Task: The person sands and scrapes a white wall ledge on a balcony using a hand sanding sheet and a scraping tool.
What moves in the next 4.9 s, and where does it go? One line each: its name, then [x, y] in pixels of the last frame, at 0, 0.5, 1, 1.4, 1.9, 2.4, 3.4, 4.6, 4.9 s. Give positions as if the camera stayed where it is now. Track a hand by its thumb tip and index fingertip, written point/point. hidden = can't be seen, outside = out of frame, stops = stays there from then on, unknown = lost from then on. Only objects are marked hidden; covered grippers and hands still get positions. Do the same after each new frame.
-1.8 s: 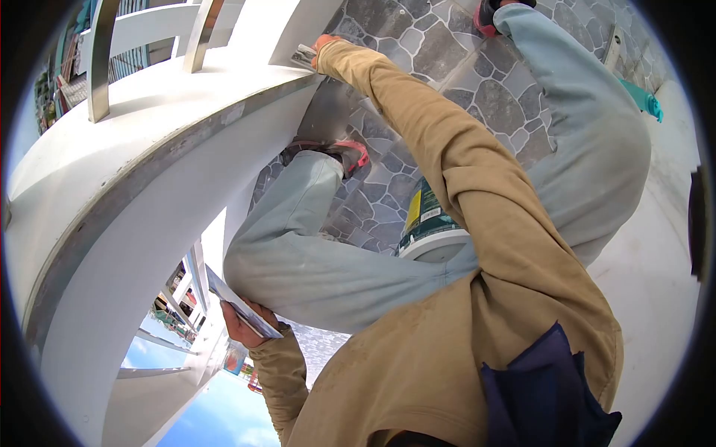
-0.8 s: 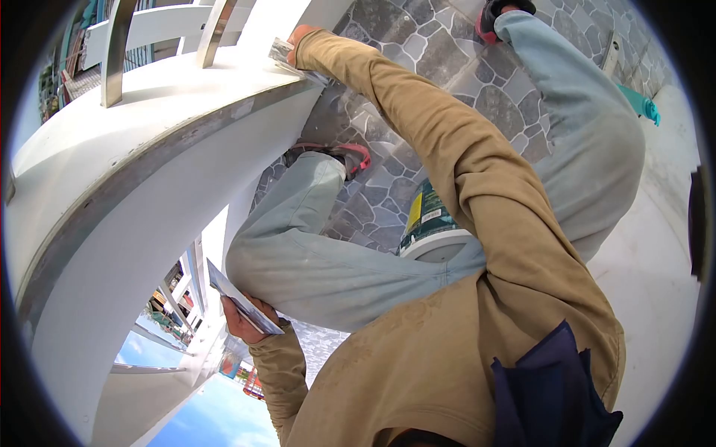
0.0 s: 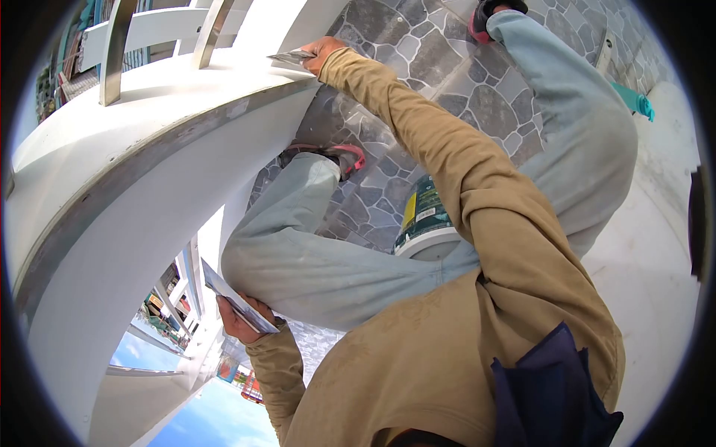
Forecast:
thin metal scraper blade: [291, 57] [315, 62] [259, 61] [272, 49] [247, 62] [230, 54] [265, 65] [296, 106] [279, 66]
right hand: [305, 66]/[297, 56] [322, 72]/[321, 60] [273, 66]/[267, 54] [277, 57]/[283, 44] [266, 73]/[255, 59] [232, 54]/[233, 43] [280, 77]/[277, 66] [307, 105]/[292, 90] [290, 71]/[279, 58]

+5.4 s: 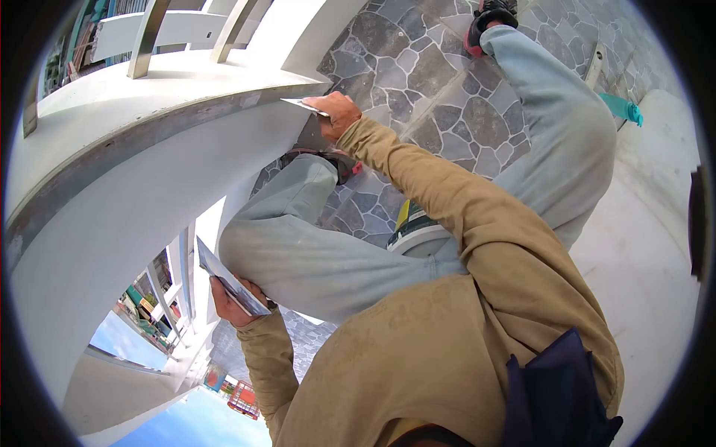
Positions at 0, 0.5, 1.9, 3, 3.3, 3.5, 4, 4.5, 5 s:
thin metal scraper blade: [304, 106] [289, 65] [294, 60] [290, 75] [316, 50] [327, 60] [316, 53] [296, 66] [294, 74]
left hand: [210, 279]/[230, 280] [212, 280]/[231, 281] [210, 277]/[228, 280] [211, 278]/[228, 271] [213, 279]/[228, 281] [208, 276]/[225, 272] [209, 277]/[228, 282] [210, 277]/[224, 254] [211, 276]/[226, 253]
right hand: [320, 109]/[307, 94] [301, 74]/[302, 68] [303, 65]/[299, 55] [305, 82]/[288, 73] [325, 54]/[319, 43] [325, 58]/[332, 46] [324, 60]/[325, 57] [315, 70]/[300, 61] [304, 73]/[290, 67]

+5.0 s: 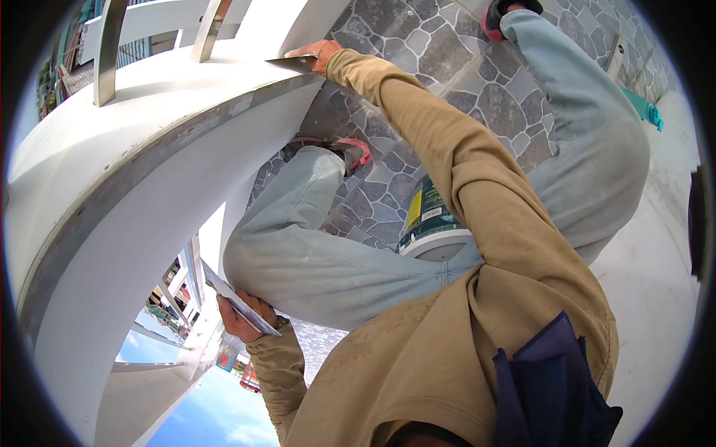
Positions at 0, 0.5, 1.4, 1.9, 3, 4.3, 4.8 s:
thin metal scraper blade: [292, 61] [308, 76] [277, 46] [264, 48] [328, 29] [306, 57] [324, 76]
left hand: [219, 301]/[232, 279] [219, 300]/[231, 286] [219, 301]/[238, 303] [216, 301]/[239, 309] [219, 299]/[234, 280] [219, 298]/[228, 273] [220, 300]/[236, 284]
right hand: [303, 60]/[287, 54] [328, 82]/[304, 70] [288, 57]/[291, 44] [276, 54]/[279, 46] [338, 34]/[333, 27] [319, 53]/[305, 49] [340, 78]/[323, 69]

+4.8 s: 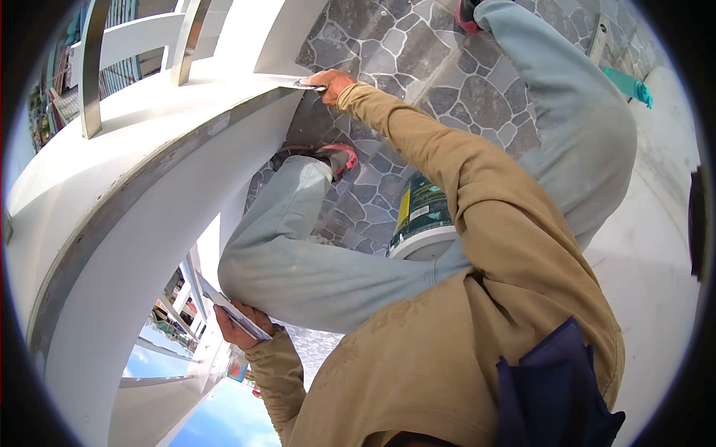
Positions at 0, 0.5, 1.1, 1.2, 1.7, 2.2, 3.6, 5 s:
thin metal scraper blade: [302, 85] [300, 63] [287, 63] [283, 64] [260, 76] [267, 68] [281, 73] [297, 89]
left hand: [216, 310]/[229, 295] [214, 309]/[224, 290] [214, 311]/[220, 292] [214, 311]/[220, 292] [211, 310]/[230, 312] stops
right hand: [318, 86]/[301, 78] [311, 70]/[313, 63] [299, 70]/[299, 63] [296, 70]/[294, 62] [277, 80]/[266, 71] [283, 79]/[277, 68] [300, 81]/[288, 71] [303, 93]/[289, 83]

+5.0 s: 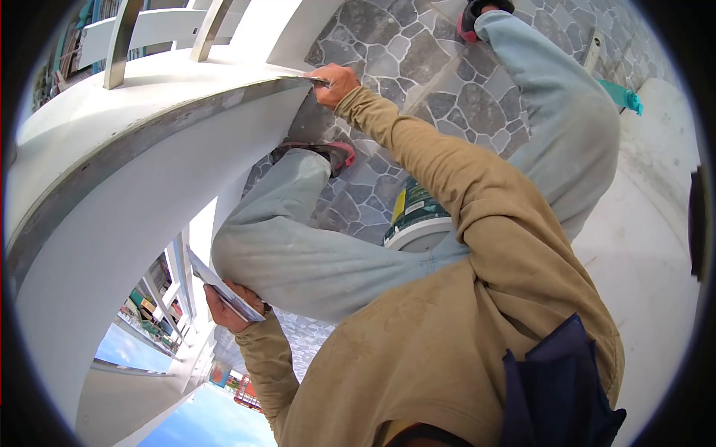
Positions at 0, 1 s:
thin metal scraper blade: [307, 79] [242, 61]
right hand: [313, 83]/[300, 74] [257, 66]/[252, 56]

